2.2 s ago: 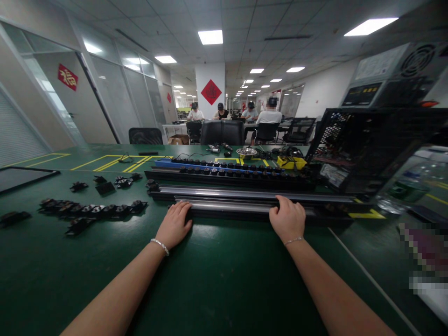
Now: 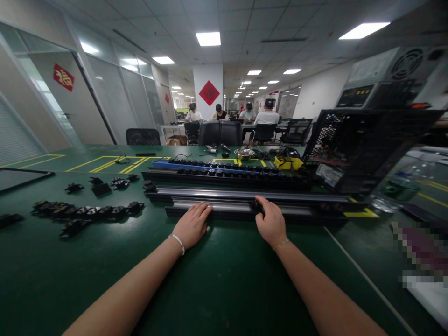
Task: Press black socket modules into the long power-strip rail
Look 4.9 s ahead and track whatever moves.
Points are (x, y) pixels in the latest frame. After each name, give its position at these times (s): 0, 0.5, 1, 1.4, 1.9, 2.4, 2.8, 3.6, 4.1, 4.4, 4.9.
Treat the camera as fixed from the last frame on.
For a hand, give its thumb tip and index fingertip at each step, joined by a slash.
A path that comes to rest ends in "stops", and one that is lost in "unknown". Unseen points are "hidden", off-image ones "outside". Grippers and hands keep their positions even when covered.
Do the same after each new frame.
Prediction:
black socket module: (258, 206) (250, 205) (249, 204) (247, 204) (238, 205) (233, 204) (227, 205) (220, 203) (214, 203) (209, 202) (201, 202)
left hand: (204, 223)/(214, 208) (256, 231)/(256, 208) (255, 225)/(256, 207) (252, 226)/(253, 207) (244, 226)/(246, 207) (238, 225)/(240, 206) (232, 225)/(235, 205) (224, 223)/(227, 205) (218, 222)/(221, 205) (212, 222)/(216, 204) (204, 220)/(208, 204)
right hand: (262, 214)/(255, 197) (258, 216)/(250, 197) (260, 218)/(254, 201) (259, 218)/(254, 202) (260, 219)/(254, 202) (260, 219)/(254, 201) (260, 218)/(254, 203) (260, 219)/(253, 208) stops

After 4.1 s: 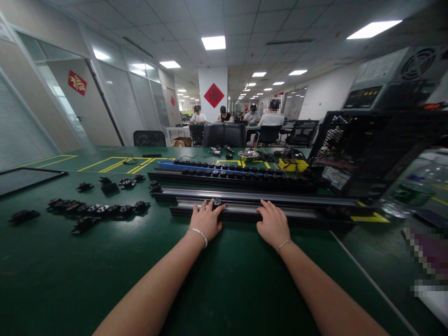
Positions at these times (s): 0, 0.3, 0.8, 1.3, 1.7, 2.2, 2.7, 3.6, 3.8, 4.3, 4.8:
black socket module: (218, 203) (212, 203) (205, 203) (197, 202) (193, 202) (186, 202) (179, 200) (171, 201) (170, 200) (169, 200) (151, 206)
left hand: (221, 223)/(224, 206) (216, 222)/(219, 205) (208, 221)/(211, 205) (200, 220)/(204, 204) (194, 219)/(199, 203) (189, 218)/(193, 203) (185, 215)/(185, 202) (178, 214)/(177, 202) (178, 213)/(177, 202) (177, 211)/(175, 201) (160, 211)/(158, 207)

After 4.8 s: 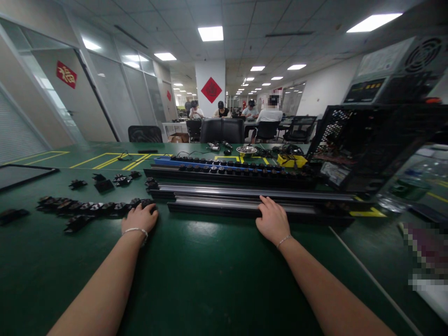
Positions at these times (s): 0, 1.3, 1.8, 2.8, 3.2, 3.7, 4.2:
black socket module: (329, 208) (323, 205) (314, 205) (294, 203) (287, 203) (284, 203) (282, 203)
left hand: (157, 208)/(155, 204) (201, 222)/(202, 203) stops
right hand: (263, 217)/(257, 211) (302, 208)/(311, 200) (307, 207)/(318, 200) (296, 207)/(295, 200) (295, 208)/(291, 199) (292, 208)/(288, 200) (290, 207)/(285, 199)

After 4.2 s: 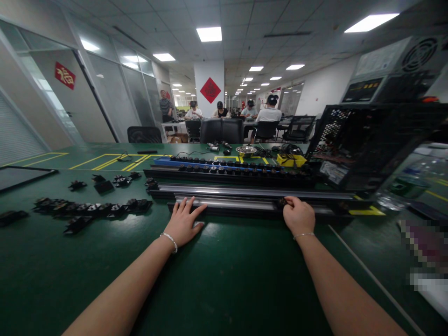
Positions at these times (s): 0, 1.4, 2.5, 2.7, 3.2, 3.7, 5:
black socket module: (281, 203) (276, 203) (266, 203) (264, 203) (257, 202) (249, 202) (239, 200)
right hand: (290, 207)/(285, 199) (285, 207)/(278, 199) (275, 208)/(269, 198) (273, 209)/(266, 198) (269, 212)/(261, 198) (263, 214)/(254, 201) (262, 216)/(256, 197)

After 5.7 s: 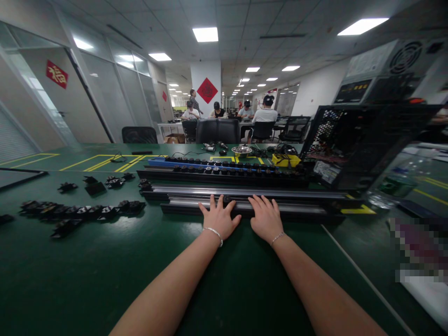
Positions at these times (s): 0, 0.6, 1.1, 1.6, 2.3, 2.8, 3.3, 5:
black socket module: (227, 201) (216, 200) (206, 199) (200, 199) (193, 198) (186, 199) (177, 197) (146, 202)
left hand: (242, 216)/(235, 201) (226, 215)/(224, 201) (216, 207)/(214, 200) (209, 203)/(209, 201) (200, 200)/(202, 200) (195, 199)/(196, 200) (183, 198)/(185, 198) (153, 200)/(154, 201)

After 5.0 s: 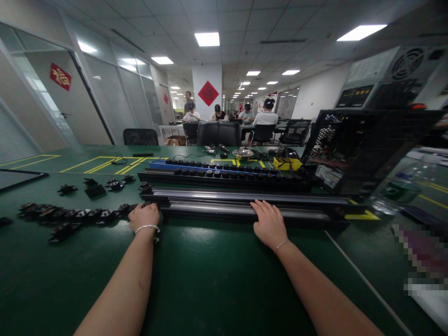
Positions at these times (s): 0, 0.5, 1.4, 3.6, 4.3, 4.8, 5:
black socket module: (336, 213) (336, 213) (334, 211) hidden (300, 208) (293, 207) (289, 207)
left hand: (153, 203)/(154, 205) (166, 198)/(165, 196) (213, 216)/(214, 208) stops
right hand: (260, 221)/(252, 203) (258, 218)/(252, 203) (325, 209)/(344, 212) unknown

